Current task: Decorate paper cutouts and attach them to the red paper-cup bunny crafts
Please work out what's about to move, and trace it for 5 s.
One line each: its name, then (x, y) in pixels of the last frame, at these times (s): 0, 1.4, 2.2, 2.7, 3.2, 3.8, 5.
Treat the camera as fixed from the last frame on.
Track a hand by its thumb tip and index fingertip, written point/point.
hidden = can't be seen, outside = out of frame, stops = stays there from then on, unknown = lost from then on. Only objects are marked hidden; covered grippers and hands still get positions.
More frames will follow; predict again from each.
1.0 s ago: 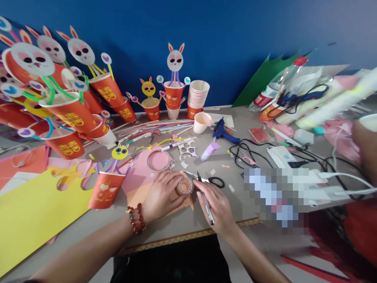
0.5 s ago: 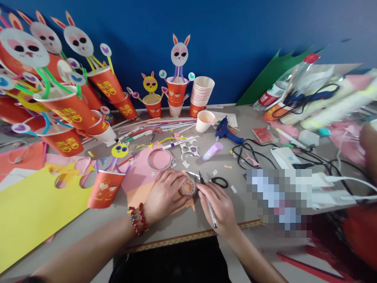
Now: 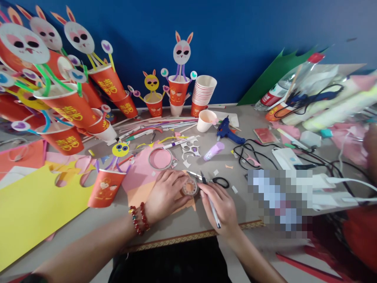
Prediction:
black and white pen: (213, 210) (216, 195) (208, 198) (207, 181) (193, 167) (187, 173) (202, 203)
right hand: (205, 193)/(196, 185) (203, 188)/(202, 194) (198, 189)/(196, 198) (196, 183)/(199, 190) (189, 178)/(192, 182) (188, 180)/(190, 186) (192, 191)/(196, 198)

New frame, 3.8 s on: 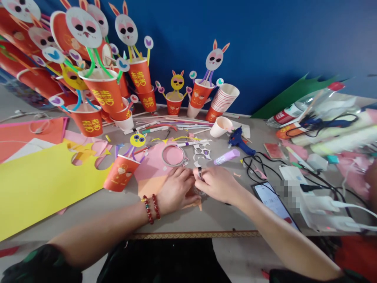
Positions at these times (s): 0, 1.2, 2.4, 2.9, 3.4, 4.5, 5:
small clear tape roll: hidden hidden (199, 187) (192, 161) (181, 130) stops
black and white pen: (200, 173) (212, 203) (241, 189) (227, 212) (230, 214) (226, 212) (224, 218)
peach paper sheet: (155, 190) (155, 190) (155, 189) (175, 198) (175, 198) (178, 202) (172, 210)
left hand: (200, 197)/(198, 183) (200, 196)/(201, 181) (199, 196)/(201, 179) (190, 164)/(189, 155) (184, 131)/(178, 131) (185, 229)/(188, 186) (178, 245)/(187, 200)
right hand: (199, 180)/(202, 185) (203, 191)/(206, 198) (225, 183)/(224, 186) (217, 198)/(211, 191) (219, 200)/(213, 193) (220, 199)/(214, 191) (221, 206)/(210, 194)

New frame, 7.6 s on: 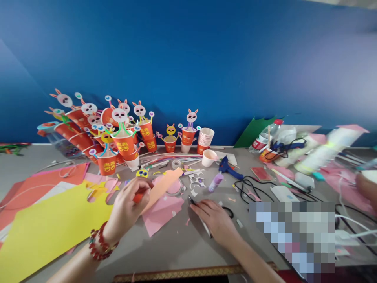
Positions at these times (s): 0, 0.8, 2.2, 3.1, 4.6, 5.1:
black and white pen: (204, 225) (200, 222) (189, 200) stops
peach paper sheet: (160, 189) (166, 198) (157, 194) (144, 196) hidden hidden
black-handled scissors: (223, 210) (223, 210) (220, 213) (197, 221) (191, 223) (192, 223)
left hand: (148, 189)/(149, 192) (147, 193)/(151, 196) (172, 203)/(175, 227) (159, 207)/(167, 203) unknown
right hand: (204, 215)/(191, 206) (200, 207)/(190, 205) (229, 219)/(223, 212) (199, 227)/(193, 227) (189, 227)/(185, 233) (189, 226)/(185, 232)

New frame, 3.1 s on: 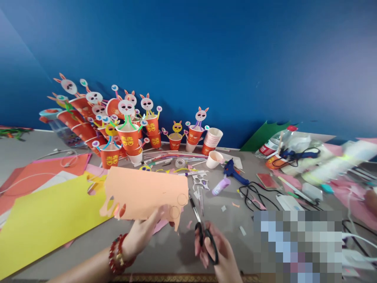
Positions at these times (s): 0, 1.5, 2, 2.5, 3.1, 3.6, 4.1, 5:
peach paper sheet: (147, 195) hidden hidden (149, 211) (151, 207) (150, 208) (150, 207) (150, 205)
black-handled scissors: (201, 228) (195, 229) (195, 229) (196, 230) (201, 234) (202, 237) (203, 237) (203, 242)
right hand: (204, 234)/(196, 232) (193, 233)/(187, 238) (193, 233)/(187, 236) (196, 234)/(189, 238) (203, 243)/(200, 248) (206, 251)/(203, 255) (208, 254)/(204, 257) (209, 257)/(205, 257)

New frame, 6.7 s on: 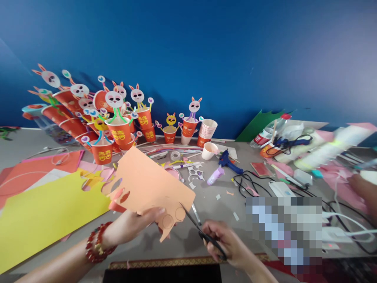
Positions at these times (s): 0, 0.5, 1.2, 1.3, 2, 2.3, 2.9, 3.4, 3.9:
peach paper sheet: (150, 187) (156, 185) (171, 184) stops
left hand: (163, 208)/(169, 215) (166, 208)/(173, 221) (173, 208)/(162, 230) (174, 208)/(160, 230) (174, 208)/(165, 229) (173, 207)/(166, 226) (175, 207)/(158, 226) (175, 207)/(166, 231) (176, 207)/(164, 230)
right hand: (201, 246)/(210, 243) (204, 244)/(214, 243) (210, 251)/(204, 247) stops

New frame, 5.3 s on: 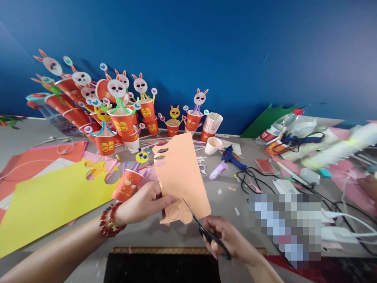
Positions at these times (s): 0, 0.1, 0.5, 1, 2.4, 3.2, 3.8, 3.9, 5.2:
peach paper sheet: (181, 177) (182, 177) (183, 177) (186, 178) (203, 170) (208, 174) (215, 176) (215, 176) (220, 182)
left hand: (178, 198)/(173, 214) (177, 197)/(174, 210) (177, 196)/(178, 201) (179, 196)/(183, 197) (179, 195)/(182, 202) (181, 193)/(181, 214) (181, 193)/(181, 211) (182, 194)/(181, 211) (183, 193)/(180, 208)
right hand: (206, 245)/(211, 237) (206, 245)/(211, 237) (204, 246)/(210, 238) (205, 249)/(209, 238) (203, 235)/(204, 231) (200, 238)/(199, 233) (200, 238)/(199, 232) (200, 238)/(199, 232) (194, 237)/(203, 233)

